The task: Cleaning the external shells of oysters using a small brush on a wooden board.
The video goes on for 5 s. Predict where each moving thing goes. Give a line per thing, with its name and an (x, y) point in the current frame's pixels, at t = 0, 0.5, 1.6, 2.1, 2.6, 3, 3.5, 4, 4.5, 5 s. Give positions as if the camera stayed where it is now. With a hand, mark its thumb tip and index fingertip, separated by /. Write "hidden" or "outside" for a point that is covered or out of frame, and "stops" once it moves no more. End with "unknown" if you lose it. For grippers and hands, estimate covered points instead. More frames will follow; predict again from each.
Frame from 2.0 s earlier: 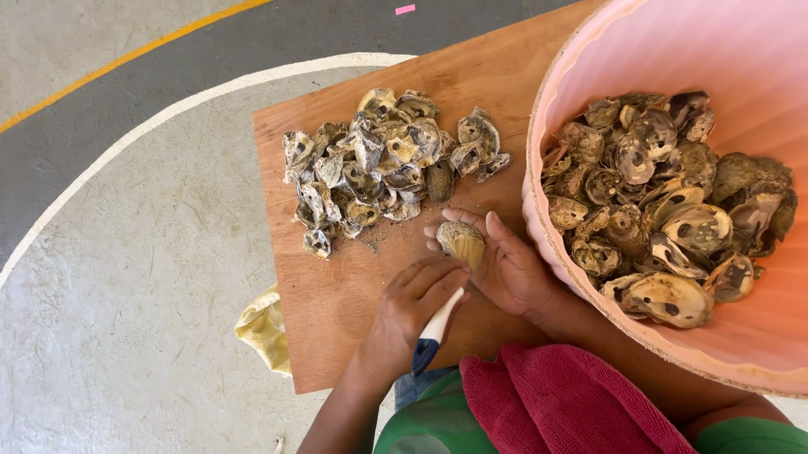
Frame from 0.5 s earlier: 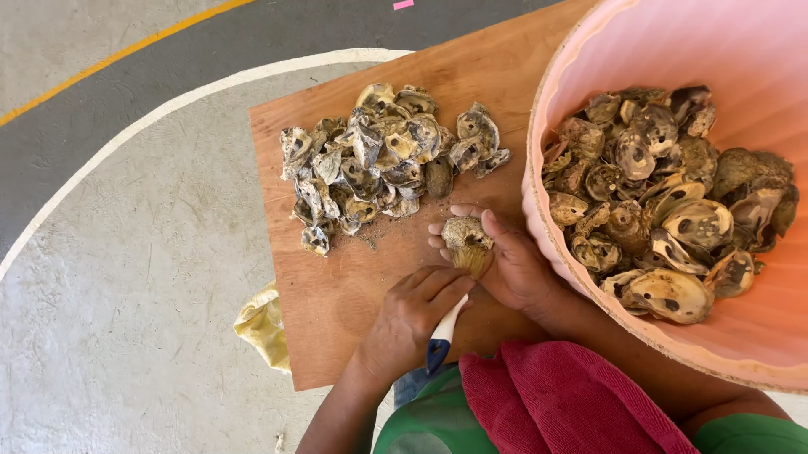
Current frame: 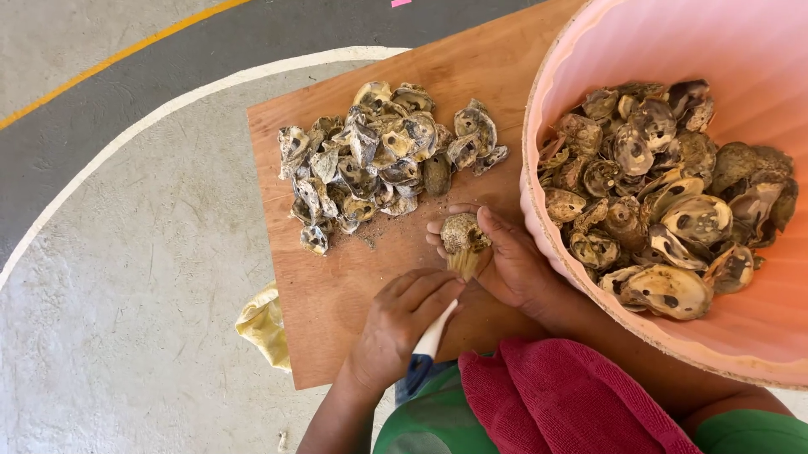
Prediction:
small brush with white and blue handle: (438, 325) (433, 318) (430, 320) (419, 303) (443, 307) (443, 312) (459, 320) (445, 315) (462, 312) (452, 316)
left hand: (462, 307)/(460, 284) (449, 296)/(450, 271) (448, 306)/(450, 278) (442, 279)/(437, 258) (464, 280)/(463, 264) (468, 288)/(464, 269) (482, 308)/(482, 281) (467, 289)/(464, 265) (467, 298)/(474, 266) (463, 302)/(466, 275)
right hand: (486, 209)/(452, 209) (488, 209)/(455, 210) (479, 220)/(458, 224) (495, 212)/(457, 224) (497, 220)/(452, 226) (500, 219)/(453, 222) (499, 218)/(458, 229) (504, 207)/(456, 212) stops

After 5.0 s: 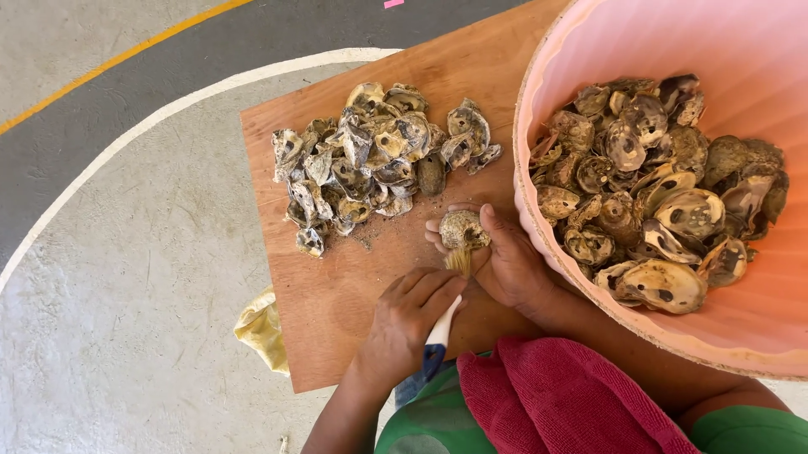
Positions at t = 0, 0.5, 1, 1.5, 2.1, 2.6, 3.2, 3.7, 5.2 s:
small brush with white and blue handle: (447, 317) (423, 318) (388, 305) (435, 306) (423, 314) (433, 305) (445, 310) (440, 305) (432, 304)
left hand: (458, 303)/(460, 276) (449, 297)/(445, 283) (424, 289)/(419, 270) (453, 279)/(449, 263) (449, 284)/(445, 265) (451, 280)/(448, 257) (452, 285)/(454, 261) (444, 289)/(448, 257) (455, 284)/(451, 265)
right hand: (493, 206)/(454, 209) (486, 208)/(444, 217) (468, 230)/(450, 223) (473, 224)/(444, 210) stops

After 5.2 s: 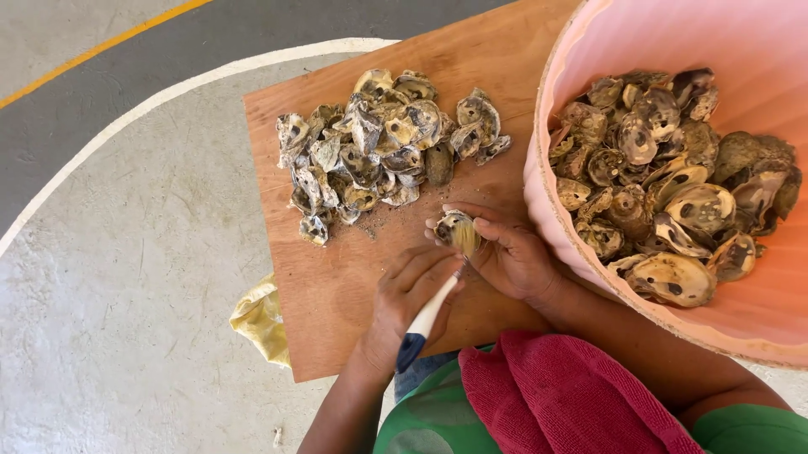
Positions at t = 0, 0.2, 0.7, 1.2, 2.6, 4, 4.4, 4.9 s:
small brush with white and blue handle: (438, 298) (444, 303) (442, 296) (416, 275) (454, 298) (436, 290) (439, 285) (406, 253)
left hand: (462, 278)/(459, 258) (458, 290)/(461, 261) (448, 275)/(454, 255) (429, 248)/(420, 228) (455, 288)/(464, 259) (455, 268)/(452, 247) (467, 276)/(465, 259) (431, 233)/(425, 213)

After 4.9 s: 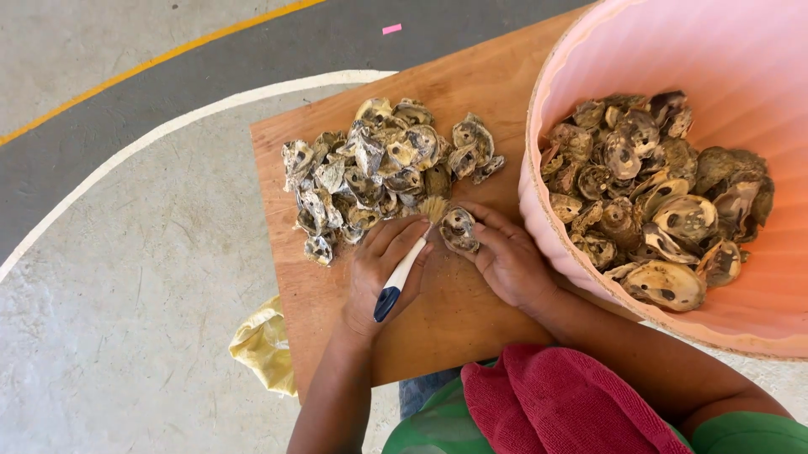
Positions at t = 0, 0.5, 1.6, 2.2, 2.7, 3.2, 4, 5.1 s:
small brush with white and blue handle: (408, 261) (411, 265) (410, 271) (412, 272) (417, 265) (395, 259) (422, 273) (427, 280)
rounded speckled oyster shell: (460, 231) (434, 158) (395, 135) stops
narrow gray oyster shell: (620, 155) (620, 155) (620, 155) (644, 267) (677, 423) (461, 246) (458, 213) (456, 223)
left hand: (431, 242)/(425, 222) (428, 247)/(424, 230) (431, 257)/(426, 239) (434, 257)/(429, 241) (438, 253)/(432, 233) (422, 241)/(416, 224) (443, 268)/(443, 243) (449, 277)/(451, 253)
right hand: (478, 227)/(455, 209) (447, 176)/(443, 145) (696, 295)/(650, 231) (631, 153)/(607, 139) outside (458, 237)/(447, 227) (474, 197)/(448, 190) (468, 199)/(440, 199)

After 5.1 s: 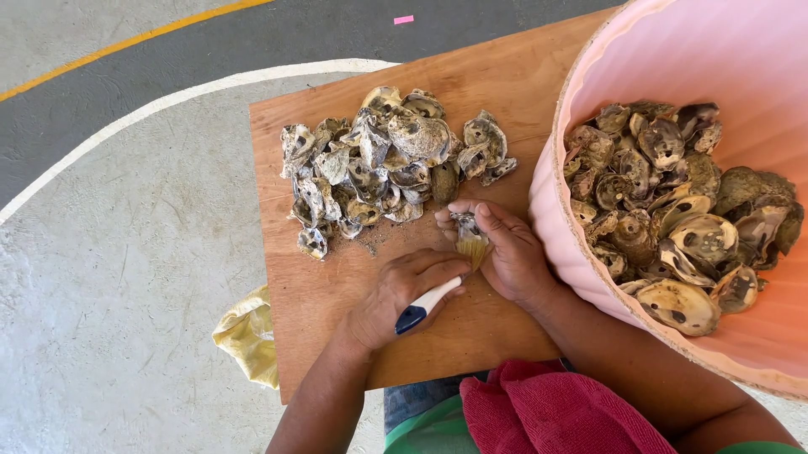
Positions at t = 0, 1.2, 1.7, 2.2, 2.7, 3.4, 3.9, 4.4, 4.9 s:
small brush with white and blue handle: (439, 290) (439, 289) (426, 285) (442, 284) (438, 290) (449, 284) (437, 284) (415, 274) (412, 276)
left hand: (462, 289)/(467, 264) (467, 287)/(467, 261) (459, 276)/(457, 251) (464, 283)/(464, 259) (466, 288)/(466, 262) (470, 286)/(469, 262) (465, 281)/(463, 255) (448, 267)/(445, 250) (448, 265)/(442, 244)
right hand: (485, 210)/(456, 207) (497, 201)/(458, 207) (498, 202)/(456, 209) (497, 202)/(456, 205) (500, 200)/(458, 201) (496, 202)/(456, 206) (494, 202)/(458, 205) (485, 212)/(461, 204) (479, 212)/(463, 205)

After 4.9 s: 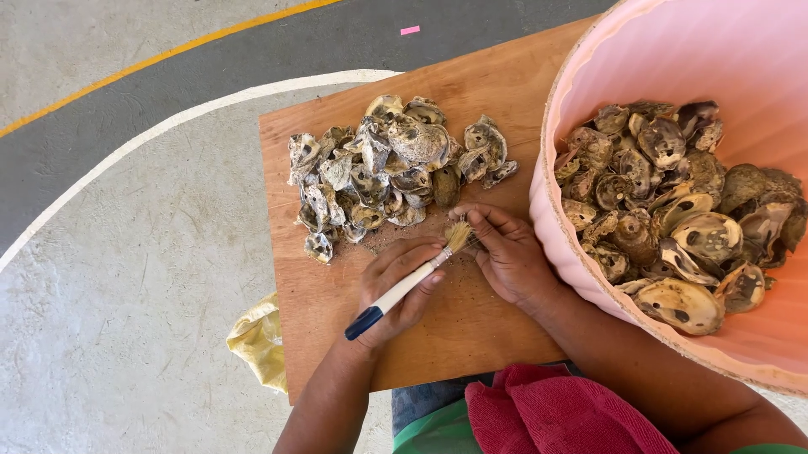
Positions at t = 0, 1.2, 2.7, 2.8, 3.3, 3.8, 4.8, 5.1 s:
small brush with white and blue handle: (409, 281) (448, 293) (448, 297) (430, 299) (423, 287) (410, 271) (433, 282) (422, 280)
left hand: (444, 269)/(438, 249) (468, 287)/(466, 264) (473, 290)/(470, 265) (464, 283)/(457, 261) (456, 270)/(447, 248) (440, 254)/(430, 235) (455, 260)/(449, 245) (449, 260)/(441, 242)
right hand: (478, 218)/(462, 211) (485, 207)/(458, 200) (486, 210)/(460, 203) (485, 210)/(459, 204) (483, 213)/(455, 207) (479, 215)/(454, 212) (486, 205)/(462, 206) (489, 203)/(464, 201)

